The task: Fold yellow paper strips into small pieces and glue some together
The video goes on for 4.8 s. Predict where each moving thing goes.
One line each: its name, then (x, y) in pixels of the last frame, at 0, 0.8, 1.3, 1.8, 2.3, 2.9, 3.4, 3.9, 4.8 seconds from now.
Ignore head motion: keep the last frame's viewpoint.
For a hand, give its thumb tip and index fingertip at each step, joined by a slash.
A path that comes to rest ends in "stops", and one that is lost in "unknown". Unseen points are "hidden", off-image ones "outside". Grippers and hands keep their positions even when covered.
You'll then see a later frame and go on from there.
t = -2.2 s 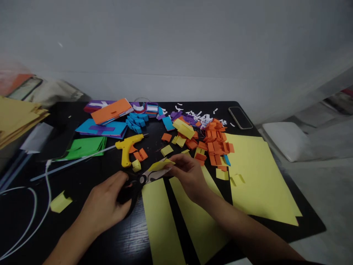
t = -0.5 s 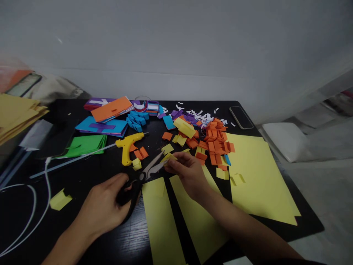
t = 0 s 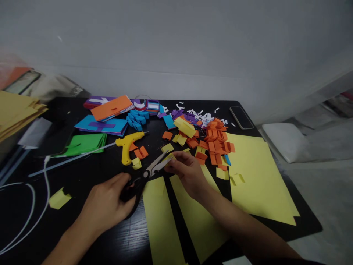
black-handled scissors: (144, 176) (121, 188) (135, 180) (126, 182) stops
small folded yellow paper: (170, 158) (165, 164) (168, 161) (166, 164) (157, 173) (155, 175) (150, 178) (149, 179) (153, 173)
left hand: (134, 188)/(129, 191) (115, 206)/(108, 199) (122, 196)/(120, 191) (112, 197)/(108, 188) (150, 181)/(147, 174) (152, 180)/(152, 184) (149, 181)/(148, 185) (151, 183)/(151, 183) (151, 177)/(145, 167)
right hand: (170, 160)/(171, 157) (166, 165)/(169, 159) (169, 160)/(172, 155) (166, 164)/(167, 158) (158, 173)/(162, 167) (157, 173)/(161, 166) (153, 179)/(156, 171) (151, 184)/(157, 182) (154, 176)/(157, 178)

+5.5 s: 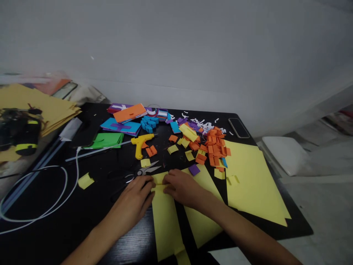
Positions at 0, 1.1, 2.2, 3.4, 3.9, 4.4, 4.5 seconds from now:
yellow glue gun: (141, 141) (141, 141) (126, 145) (127, 158) (132, 158) (135, 158) (134, 158)
small folded yellow paper: (159, 178) (161, 172) (161, 172) (161, 172) (161, 171) (156, 164) (156, 164)
creased yellow paper piece: (161, 189) (161, 189) hidden (166, 177) (165, 182) stops
small folded orange paper: (151, 151) (154, 150) (163, 178) hidden hidden hidden hidden
left hand: (153, 192)/(158, 187) (133, 152)/(127, 157) (132, 160)/(127, 157) (132, 158)/(138, 169) (139, 161)/(142, 172) (144, 164)/(141, 180) (143, 163)/(140, 179)
right hand: (165, 190)/(164, 186) (155, 153)/(154, 150) (165, 181)/(162, 179) (168, 178)/(166, 175) (169, 179)/(166, 177) (167, 182)/(163, 163) (167, 183)/(164, 164)

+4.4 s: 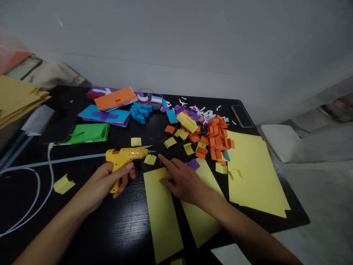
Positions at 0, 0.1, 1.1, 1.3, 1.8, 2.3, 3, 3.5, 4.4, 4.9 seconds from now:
yellow glue gun: (122, 157) (122, 156) (123, 165) (127, 165) (136, 169) (136, 169) (126, 171) (119, 163) (105, 150) (124, 132)
small folded orange paper: hidden hidden hidden hidden hidden hidden hidden hidden (183, 171) (183, 163)
left hand: (135, 162)/(133, 180) (134, 161)/(131, 179) (132, 168)/(128, 183) (136, 170)/(130, 184) (145, 175)/(139, 183) (143, 177)/(137, 185) (136, 179)/(129, 186) unknown
right hand: (164, 179)/(159, 158) (163, 180)/(159, 160) (167, 177)/(161, 170) (166, 177)/(162, 176) (167, 177)/(163, 177) (166, 177)/(167, 180) (168, 176)/(167, 179) (168, 176)/(167, 179) (177, 174)/(173, 166) (182, 163)/(179, 159)

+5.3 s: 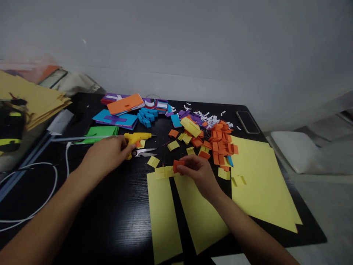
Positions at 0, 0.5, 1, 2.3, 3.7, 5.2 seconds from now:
creased yellow paper piece: (164, 172) (164, 172) (169, 169) stops
small folded orange paper: (179, 166) (171, 176) (156, 169) (161, 173) stops
left hand: (138, 143)/(128, 150) (168, 185)/(172, 176) (156, 175)/(156, 168) (161, 178)/(162, 172) (161, 177)/(164, 172) (159, 177)/(161, 175)
right hand: (176, 167)/(180, 161) (170, 180)/(174, 168) (172, 174)/(168, 176) (170, 177)/(165, 178) (170, 177)/(165, 178) (167, 174)/(165, 165)

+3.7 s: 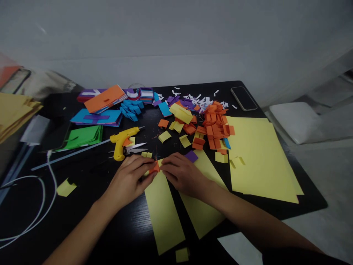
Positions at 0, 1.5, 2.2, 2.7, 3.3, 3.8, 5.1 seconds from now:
creased yellow paper piece: (160, 163) (160, 165) (161, 171) (163, 169) (163, 173) stops
small folded orange paper: (154, 168) (155, 167) (152, 171) (152, 171) (154, 175) (153, 179) (150, 177)
left hand: (155, 172)/(157, 166) (152, 173)/(155, 170) (153, 172)/(155, 168) (153, 174)/(156, 172) (156, 175)/(156, 178) (157, 175)/(156, 176) (139, 165)/(143, 167)
right hand: (164, 170)/(159, 172) (160, 168)/(158, 159) (161, 170)/(159, 169) (158, 173)/(160, 165) (156, 178)/(158, 168) (163, 166)/(164, 156) (174, 124)/(172, 126)

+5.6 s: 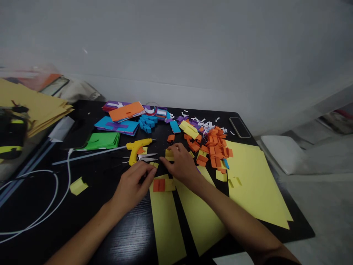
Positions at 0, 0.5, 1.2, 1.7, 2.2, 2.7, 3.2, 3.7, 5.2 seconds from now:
short folded yellow paper strip: (170, 155) (162, 170) (157, 165) (156, 165) (157, 167) (165, 172) (165, 172) (169, 168) (170, 167)
left hand: (153, 171)/(156, 173) (154, 167)/(156, 159) (153, 165)/(150, 166) (149, 164)/(149, 156) (156, 168)/(152, 165) (160, 172)/(158, 174) (160, 174)/(158, 171) (158, 176)/(159, 174) (164, 190)/(164, 185)
right hand: (164, 157)/(166, 151) (165, 165)/(161, 157) (159, 169)/(162, 163) (163, 166)/(162, 161) (161, 169)/(163, 163) (168, 173)/(170, 168) (168, 172)/(170, 167) (174, 168)/(173, 162) outside

